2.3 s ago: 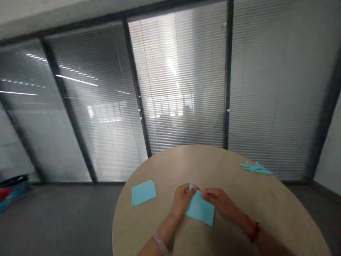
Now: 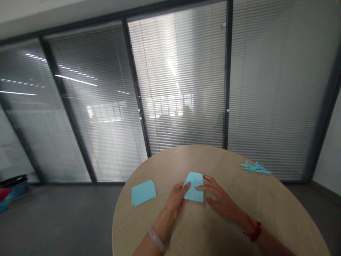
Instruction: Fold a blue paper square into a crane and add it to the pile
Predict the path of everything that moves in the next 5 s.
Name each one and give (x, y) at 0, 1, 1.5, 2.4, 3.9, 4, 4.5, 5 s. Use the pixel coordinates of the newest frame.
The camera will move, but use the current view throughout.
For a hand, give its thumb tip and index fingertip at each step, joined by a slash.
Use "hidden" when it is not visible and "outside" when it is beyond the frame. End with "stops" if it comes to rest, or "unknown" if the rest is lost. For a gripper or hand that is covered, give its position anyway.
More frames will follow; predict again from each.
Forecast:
folded blue paper: (194, 187) (200, 191) (201, 191) (200, 191) (207, 183) (207, 183) (209, 182) (209, 181)
left hand: (191, 182)/(197, 186) (201, 190)/(206, 194) (202, 192)/(206, 198) (204, 193)/(204, 199) (205, 194)/(203, 195) (204, 193)/(203, 193) (203, 192)/(203, 196) (201, 191)/(202, 192)
right hand: (204, 196)/(197, 189) (203, 191)/(207, 192) (203, 193)/(204, 182) (203, 194)/(203, 180) (210, 182)/(210, 179) (211, 181)/(211, 179) (212, 180)/(212, 178) (213, 179)/(213, 177)

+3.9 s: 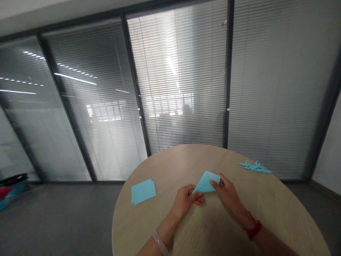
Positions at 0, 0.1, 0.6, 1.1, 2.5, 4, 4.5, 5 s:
folded blue paper: (207, 182) (207, 182) (208, 181) (209, 180) (205, 184) (199, 188) stops
left hand: (204, 193)/(203, 194) (204, 192)/(202, 192) (203, 191)/(203, 195) (201, 190)/(201, 191) (207, 198)/(207, 204) (207, 196)/(207, 201) (206, 193)/(206, 196) (206, 193)/(207, 197)
right hand: (210, 181)/(210, 178) (210, 180)/(210, 178) (212, 179)/(212, 177) (213, 178)/(213, 175) (209, 181)/(209, 176) (204, 187)/(207, 171) (203, 189)/(204, 176) (204, 188)/(204, 178)

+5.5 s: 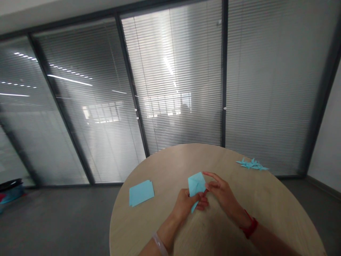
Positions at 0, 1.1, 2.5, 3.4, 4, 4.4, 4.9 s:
folded blue paper: (197, 185) (203, 176) (199, 178) (198, 179) (198, 180) (196, 181) (196, 182)
left hand: (204, 193)/(206, 196) (202, 194)/(203, 201) (203, 192)/(203, 197) (201, 191)/(201, 197) (194, 185)/(189, 175) (196, 188)/(190, 174) (190, 182)/(191, 174)
right hand: (205, 184)/(203, 174) (207, 179)/(211, 169) (204, 184)/(207, 175) (206, 179)/(207, 186) (205, 181)/(207, 187) (201, 185)/(204, 190) (201, 187)/(204, 192)

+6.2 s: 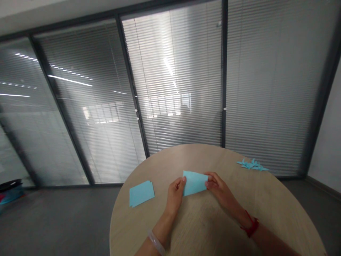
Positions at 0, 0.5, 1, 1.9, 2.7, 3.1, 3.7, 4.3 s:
folded blue paper: (194, 183) (204, 201) (205, 193) (197, 184) (203, 200) (200, 195) (192, 197) (190, 196)
left hand: (187, 177)/(186, 188) (198, 189)/(196, 198) (201, 198)/(196, 191) (191, 182)/(192, 182) (199, 191)/(196, 195) (193, 184)/(195, 186) (186, 179)/(188, 187) (185, 179)/(188, 186)
right hand: (205, 181)/(204, 177) (201, 188)/(199, 185) (206, 181)/(206, 182) (206, 181)/(206, 184) (203, 184)/(202, 181) (205, 183)/(203, 179) (203, 191)/(196, 187) (202, 197)/(191, 193)

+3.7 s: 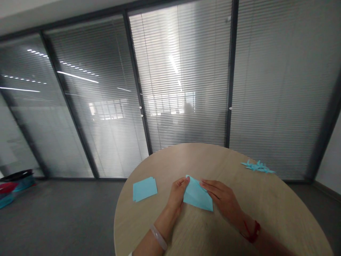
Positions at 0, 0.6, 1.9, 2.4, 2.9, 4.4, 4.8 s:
folded blue paper: (197, 195) (194, 194) (200, 200) (199, 201) (199, 202) (198, 207) (200, 207)
left hand: (191, 177)/(192, 185) (190, 177)/(192, 184) (201, 184)/(198, 187) (200, 184)/(198, 185) (200, 183)/(198, 184) (196, 181)/(197, 190) (201, 187)/(198, 190)
right hand: (208, 190)/(200, 186) (207, 195)/(196, 191) (201, 191)/(202, 197) (199, 194)/(202, 199) (200, 195)/(202, 198) (200, 200)/(202, 203) (200, 199)/(203, 202)

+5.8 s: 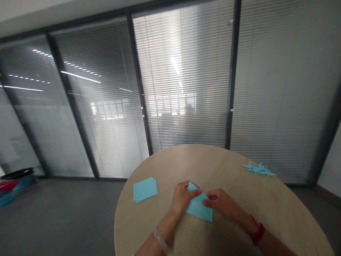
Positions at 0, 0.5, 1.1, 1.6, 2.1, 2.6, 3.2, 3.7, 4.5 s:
folded blue paper: (199, 205) (198, 205) (201, 204) (201, 205) (200, 202) (201, 195) (206, 208) (197, 187) (202, 189)
left hand: (202, 192)/(199, 192) (201, 191)/(198, 191) (201, 185)/(200, 192) (194, 179)/(200, 190) (192, 177)/(198, 187) (192, 177)/(195, 185) (205, 196)/(205, 205) (195, 182)/(200, 188) (204, 191)/(208, 194)
right hand: (202, 202)/(203, 207) (201, 204)/(203, 209) (203, 194)/(206, 201) (203, 195)/(206, 203) unknown

